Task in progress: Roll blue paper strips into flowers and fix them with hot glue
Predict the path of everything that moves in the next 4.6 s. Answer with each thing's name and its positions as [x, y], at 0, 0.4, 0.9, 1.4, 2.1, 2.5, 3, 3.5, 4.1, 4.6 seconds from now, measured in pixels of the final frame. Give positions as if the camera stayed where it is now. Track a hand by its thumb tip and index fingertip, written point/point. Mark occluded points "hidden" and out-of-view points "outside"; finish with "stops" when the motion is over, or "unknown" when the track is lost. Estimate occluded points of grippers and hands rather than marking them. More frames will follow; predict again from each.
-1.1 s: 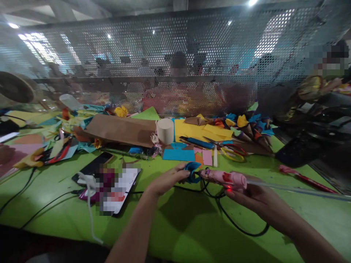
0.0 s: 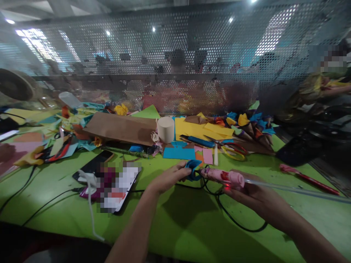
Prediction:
right hand: [223, 189]/[211, 174] [223, 191]/[211, 175] [221, 187]/[213, 179] [224, 193]/[216, 184] [224, 191]/[214, 176] [223, 194]/[213, 178] [222, 189]/[216, 181] [222, 191]/[218, 188] [223, 190]/[216, 183] [225, 191]/[228, 195]

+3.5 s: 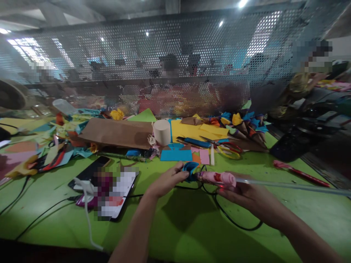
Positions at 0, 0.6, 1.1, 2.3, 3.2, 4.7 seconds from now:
pink hot glue gun: [222, 179] [225, 179] [227, 179] [273, 179] [278, 184] [278, 184]
left hand: [189, 172]/[193, 167] [190, 173]/[194, 167] [189, 173]/[193, 167] [185, 170]/[189, 163] [192, 174]/[189, 163] [197, 180]/[193, 165]
right hand: [218, 190]/[215, 187] [219, 190]/[212, 183] [221, 191]/[224, 194] [264, 176]/[268, 191] [208, 174]/[208, 179] [209, 169]/[204, 172]

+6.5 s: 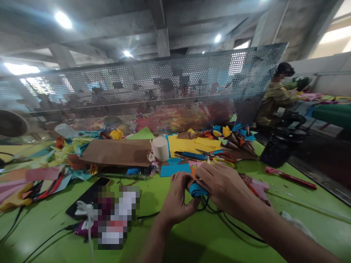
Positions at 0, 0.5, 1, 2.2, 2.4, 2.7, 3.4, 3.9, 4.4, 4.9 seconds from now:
rolled blue paper flower: [196, 188] [198, 190] [192, 184] [184, 175] [184, 176] [184, 175] [186, 174] [184, 173] [187, 177] [184, 177]
left hand: [200, 194]/[195, 185] [200, 196]/[196, 188] [194, 189]/[191, 178] [184, 180]/[184, 172] [184, 179]/[184, 173] [184, 178]/[185, 172] [187, 179]/[188, 171] [186, 177]/[182, 168] [191, 182]/[186, 172] [190, 182]/[184, 173]
right hand: [206, 179]/[201, 183] [201, 183]/[195, 184] [199, 178]/[198, 174] [198, 178]/[188, 174] [198, 179]/[188, 174] [199, 178]/[190, 171] [201, 177]/[196, 177] [201, 175]/[196, 169] [197, 179]/[196, 180] [197, 183]/[192, 179]

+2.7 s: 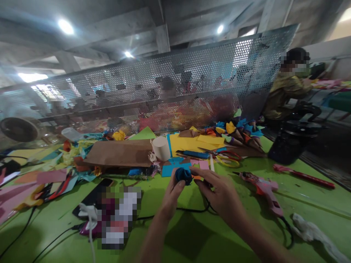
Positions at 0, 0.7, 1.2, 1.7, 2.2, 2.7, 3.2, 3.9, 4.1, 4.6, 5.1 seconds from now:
left hand: [184, 179]/[185, 172] [187, 179]/[188, 171] [186, 178]/[182, 168] [191, 183]/[186, 173] [189, 183]/[184, 174] [188, 182]/[185, 175] [185, 180]/[182, 173] stops
right hand: [199, 179]/[189, 172] [201, 177]/[196, 177] [202, 176]/[196, 169] [197, 180]/[196, 181] [196, 184]/[191, 180] [195, 189]/[190, 190] [200, 187]/[192, 181] [196, 191]/[187, 178] [196, 190]/[188, 178] [194, 192]/[186, 178] [194, 194]/[186, 178]

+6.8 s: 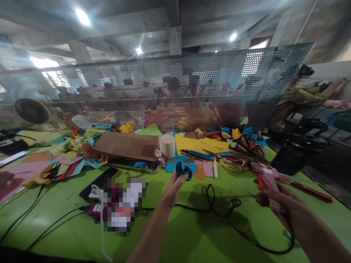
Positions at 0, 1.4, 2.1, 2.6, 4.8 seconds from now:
pink hot glue gun: hidden [223, 175] [223, 176] [220, 177] [267, 193]

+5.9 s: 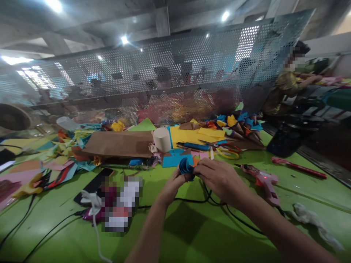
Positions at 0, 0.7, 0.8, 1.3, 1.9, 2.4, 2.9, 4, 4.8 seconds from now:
rolled blue paper flower: [187, 167] [187, 168] [187, 168] [187, 169] [190, 172] [190, 172] [188, 165] [194, 163] [189, 162]
left hand: [189, 174]/[193, 164] [188, 175]/[191, 167] [188, 175]/[191, 168] [191, 174]/[191, 163] [194, 179]/[191, 170] [194, 178]/[191, 169] [192, 171]/[192, 162] [196, 172]/[193, 170] [194, 168]/[189, 166]

